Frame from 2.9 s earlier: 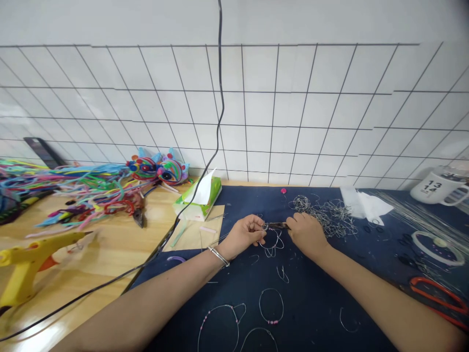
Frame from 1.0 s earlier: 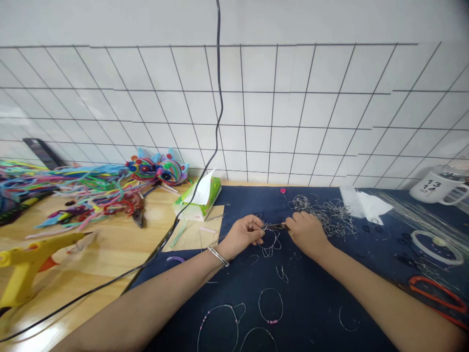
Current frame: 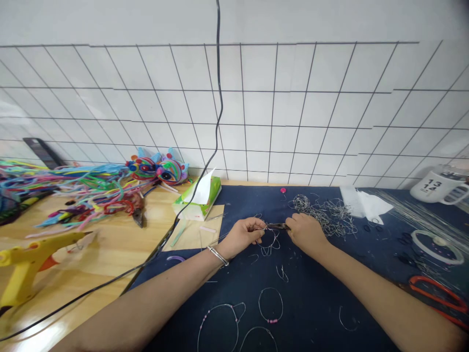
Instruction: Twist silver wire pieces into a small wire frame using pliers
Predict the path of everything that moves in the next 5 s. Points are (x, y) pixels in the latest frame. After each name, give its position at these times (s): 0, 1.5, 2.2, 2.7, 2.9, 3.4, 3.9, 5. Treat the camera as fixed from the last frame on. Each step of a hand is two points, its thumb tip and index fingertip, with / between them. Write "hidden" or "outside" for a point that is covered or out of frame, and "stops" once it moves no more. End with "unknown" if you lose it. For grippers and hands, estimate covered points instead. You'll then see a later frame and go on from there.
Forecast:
right hand: (289, 227)/(292, 228) (288, 225)/(289, 224) (291, 220)/(291, 218) (288, 221)/(289, 219) (288, 222)/(289, 219) (291, 222)/(285, 217) (289, 222)/(286, 218) (289, 222)/(293, 228)

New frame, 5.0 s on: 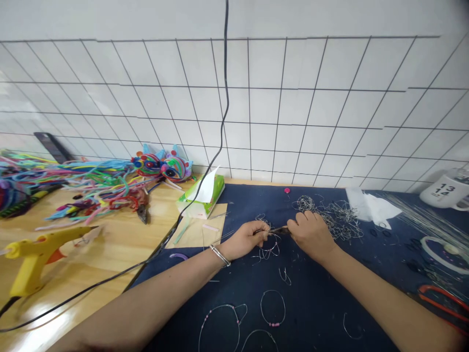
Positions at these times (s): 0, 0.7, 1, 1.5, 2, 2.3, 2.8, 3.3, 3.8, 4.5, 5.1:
right hand: (294, 225)/(298, 230) (298, 223)/(296, 225) (296, 223)/(296, 227) (296, 223)/(298, 227) (297, 224)/(299, 230) (289, 232)/(296, 232) (285, 234)/(294, 234) (296, 228)/(297, 230) (295, 224)/(298, 224) stops

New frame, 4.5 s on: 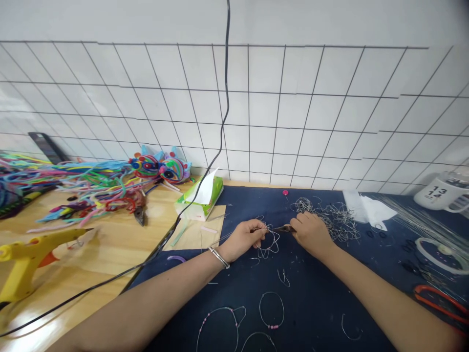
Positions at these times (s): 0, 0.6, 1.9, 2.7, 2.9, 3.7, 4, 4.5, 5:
small dark pliers: (285, 228) (284, 230) (281, 234) (280, 237) (282, 235) stops
right hand: (293, 226)/(297, 228) (292, 226)/(300, 229) (290, 228)/(294, 231) (292, 232)/(292, 235) (292, 234)/(293, 236) (285, 236)/(289, 238) (284, 236)/(289, 238) (284, 238)/(289, 240) (291, 237)/(293, 237)

